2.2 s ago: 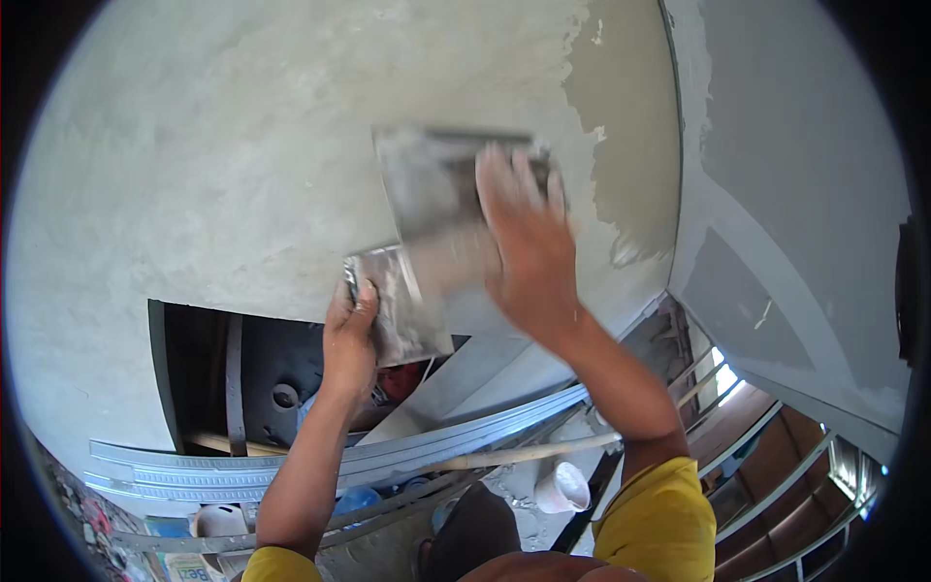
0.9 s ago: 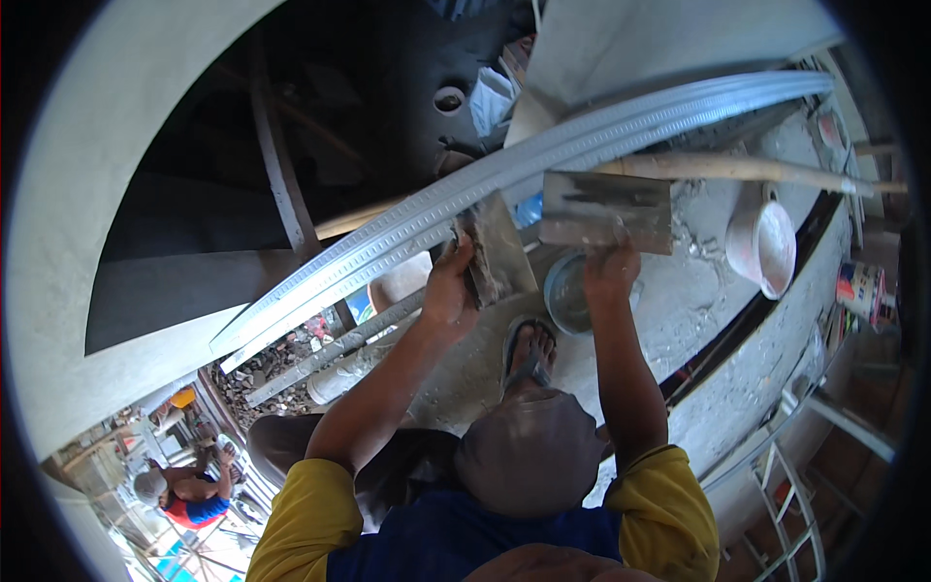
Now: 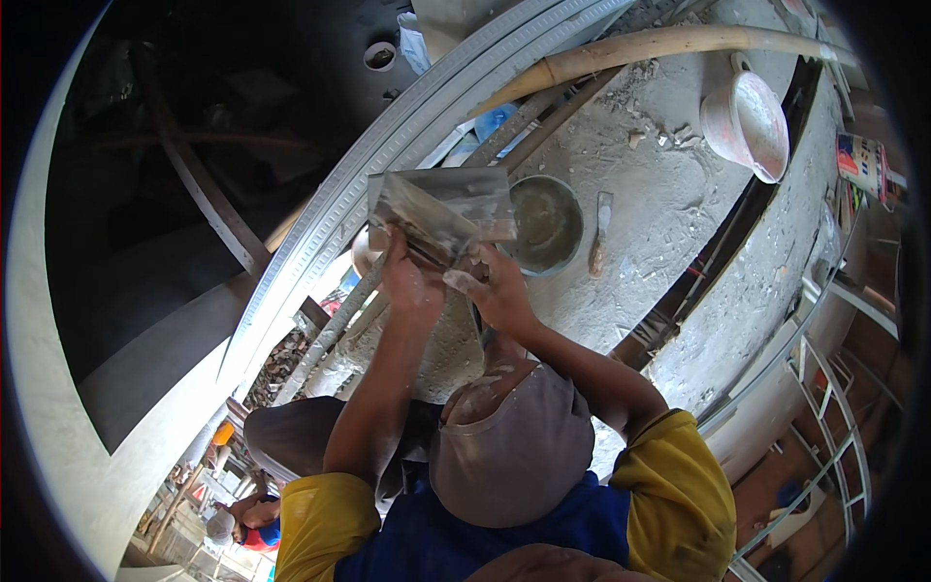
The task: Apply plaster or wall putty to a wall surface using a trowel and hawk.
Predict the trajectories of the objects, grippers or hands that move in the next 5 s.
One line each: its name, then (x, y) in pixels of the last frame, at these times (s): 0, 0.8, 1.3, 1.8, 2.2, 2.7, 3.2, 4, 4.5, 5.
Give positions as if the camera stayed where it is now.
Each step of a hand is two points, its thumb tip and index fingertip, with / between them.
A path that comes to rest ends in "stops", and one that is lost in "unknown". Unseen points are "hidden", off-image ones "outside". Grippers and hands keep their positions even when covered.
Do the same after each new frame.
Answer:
large rectangular steel trowel: (441, 208) (417, 257) (472, 256) (463, 261) (463, 268) (465, 268) (465, 274) (420, 261) (419, 247) (495, 233)
small flat putty scraper: (436, 240) (541, 208) (503, 215) (536, 227) (510, 253) (555, 226) (530, 233) (524, 172) (526, 217) (543, 205)
left hand: (391, 225)/(412, 206) (393, 199)/(423, 213) (462, 177)/(483, 202) (464, 184)/(494, 193) (460, 188)/(482, 200) (442, 202)/(479, 220) (438, 223)/(467, 233) (378, 214)/(407, 213) (392, 186)/(417, 197) (489, 157)/(508, 173)
right hand: (450, 277)/(458, 258) (551, 226)/(552, 213) (523, 235)/(510, 212) (533, 249)/(524, 244) (527, 265)/(520, 263) (582, 236)/(556, 228) (542, 252)/(525, 231) (552, 181)/(537, 170) (540, 236)/(533, 221) (538, 213)/(548, 194)

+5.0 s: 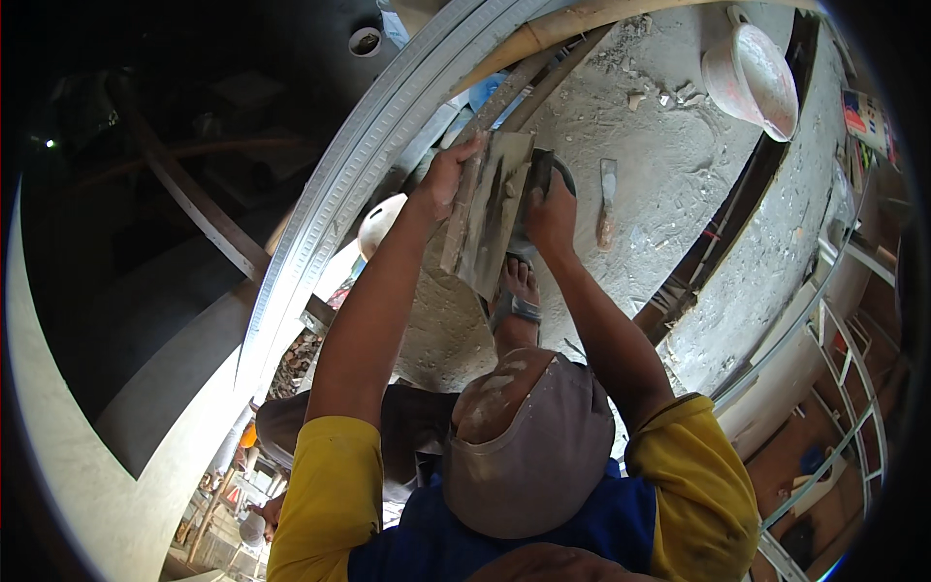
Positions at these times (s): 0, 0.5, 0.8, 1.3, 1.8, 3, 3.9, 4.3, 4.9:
large rectangular steel trowel: (490, 212) (468, 233) (436, 225) (442, 225) (438, 224) (440, 236) stops
small flat putty scraper: (540, 178) (498, 186) (469, 218) (484, 191) (506, 227) (486, 205) (490, 197) (482, 184) (517, 219)
left hand: (475, 133)/(498, 146) (436, 162)/(467, 163) (417, 146)/(460, 149) (425, 147)/(463, 150) (408, 153)/(448, 155) (407, 190)/(437, 175) stops
right hand: (535, 186)/(544, 165) (509, 199)/(499, 168) (487, 228)/(477, 205) (491, 204)/(478, 178) (524, 232)/(515, 230) (506, 212)/(499, 203) (506, 207)/(507, 207) (494, 195)/(490, 183) (524, 221)/(515, 219)

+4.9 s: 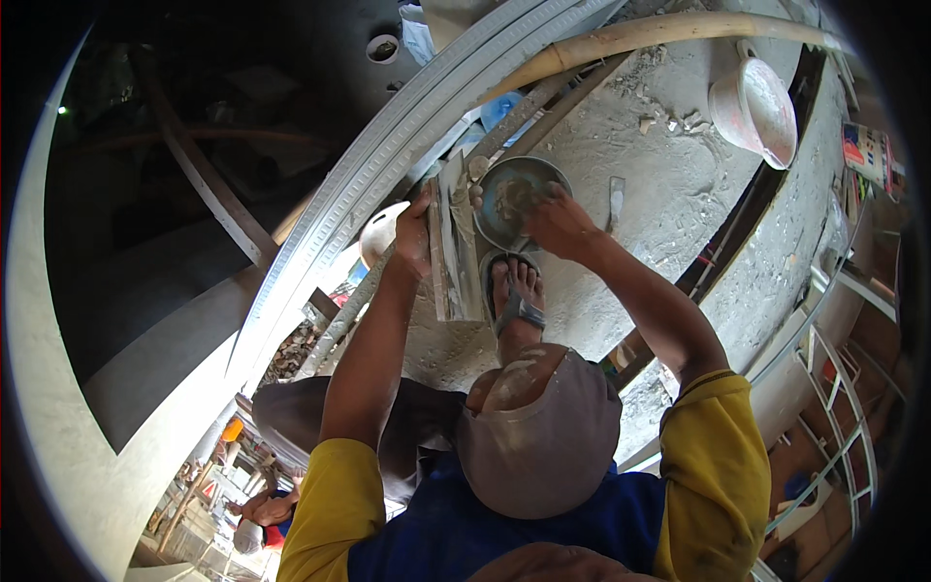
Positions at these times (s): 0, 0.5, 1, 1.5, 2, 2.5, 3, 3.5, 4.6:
large rectangular steel trowel: (455, 240) (472, 254) (469, 244) (472, 247) (469, 244) (460, 256) (469, 242) (470, 255) (485, 262)
small flat putty scraper: (529, 227) (508, 232) (519, 221) (524, 212) (529, 234) (497, 243) (531, 217) (539, 218) (541, 225)
left hand: (429, 184)/(464, 177) (440, 201)/(480, 205) (437, 196)/(467, 191) (443, 198)/(474, 193) (433, 200)/(463, 194) (439, 212)/(475, 209) (438, 194)/(469, 191) (441, 205)/(467, 204) (468, 202)/(497, 202)
right hand: (537, 230)/(527, 227) (515, 250)/(489, 232) (542, 217)/(538, 205) (529, 224)/(537, 227) (527, 226)/(522, 225) (500, 264)/(490, 228) (553, 218)/(539, 198) (566, 225)/(562, 210) (564, 229)/(560, 212)

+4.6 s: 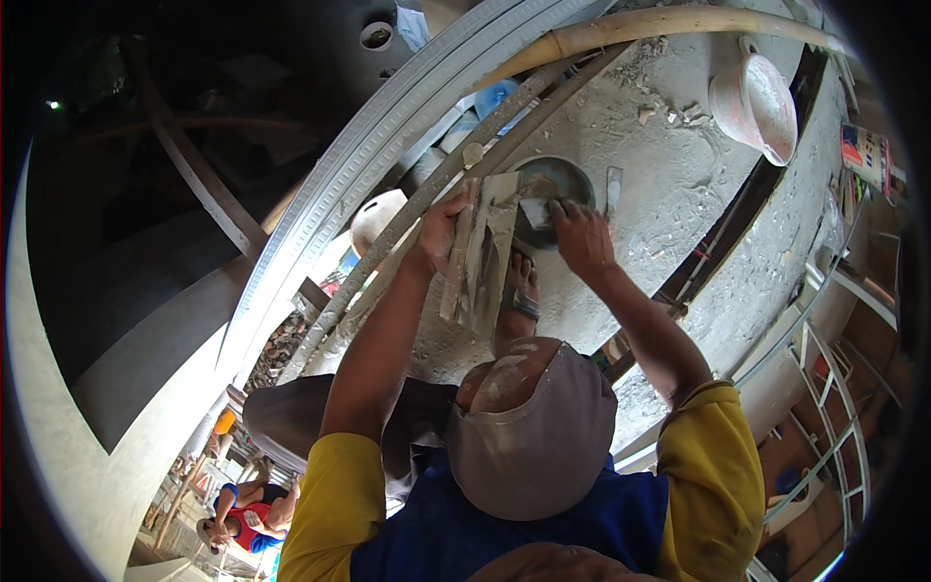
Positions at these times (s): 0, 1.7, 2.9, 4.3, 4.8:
large rectangular steel trowel: (480, 252) (452, 246) (487, 239) (486, 247) (470, 224)
small flat putty scraper: (537, 215) (544, 212) (524, 234) (523, 213) (553, 199)
left hand: (464, 191)/(493, 192) (439, 191)/(470, 190) (465, 188)/(502, 186) (455, 198)/(492, 205) (456, 162)/(490, 155)
right hand: (561, 220)/(556, 203) (560, 221)/(547, 200) (539, 246)/(530, 234) (543, 225)/(518, 199) (563, 215)/(553, 195)

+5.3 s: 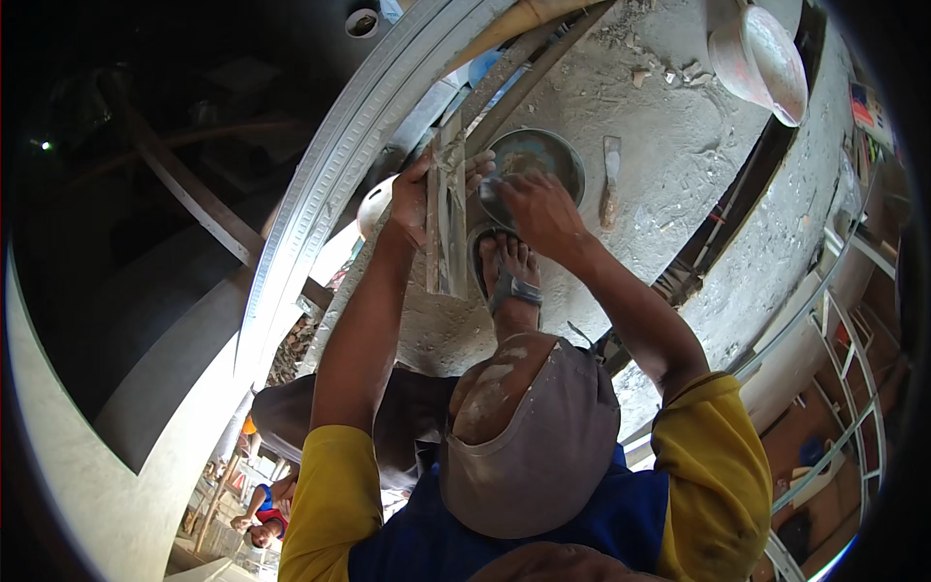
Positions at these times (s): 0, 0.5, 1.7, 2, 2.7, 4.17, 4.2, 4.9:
large rectangular steel trowel: (447, 212) (458, 213) (461, 218) (464, 217) (441, 204) (319, 260) (322, 254) (311, 250)
small flat putty scraper: (495, 192) (510, 200) (517, 181) (535, 193) (538, 159) (262, 206) (271, 212) (261, 219)
left hand: (429, 155)/(469, 139) (439, 151)/(476, 137) (428, 161)/(470, 147) (430, 158)/(473, 144) (394, 164)/(434, 156) (260, 267)/(266, 245) (266, 261)/(279, 239) (246, 255)/(272, 226)
right hand: (519, 208)/(508, 194) (520, 215)/(512, 213) (522, 197)/(509, 177) (543, 213)/(527, 199) (558, 179)/(528, 147) (297, 225)/(258, 201) (296, 229)/(255, 204) (302, 215)/(271, 216)

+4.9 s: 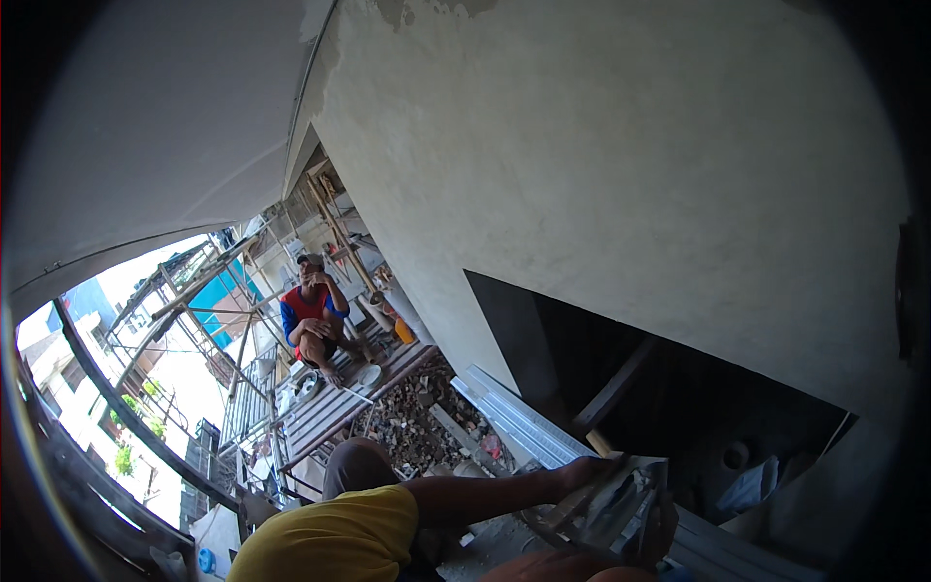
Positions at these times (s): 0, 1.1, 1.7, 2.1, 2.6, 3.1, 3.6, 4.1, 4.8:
large rectangular steel trowel: (604, 503) (628, 425) (647, 421) (657, 429) (675, 437) (681, 440) (683, 438) (676, 437) (686, 442)
small flat putty scraper: (644, 487) (690, 484) hidden outside outside outside outside outside outside
left hand: (614, 457)/(624, 474) (666, 371)/(679, 377) (689, 366)/(707, 363) (699, 365)/(723, 358) (708, 367)/(730, 363) (710, 369)/(733, 362) (715, 366)/(737, 360) (707, 362)/(731, 353) (717, 369)/(741, 360)
right hand: (640, 514)/(646, 497) (707, 504)/(705, 476) unknown

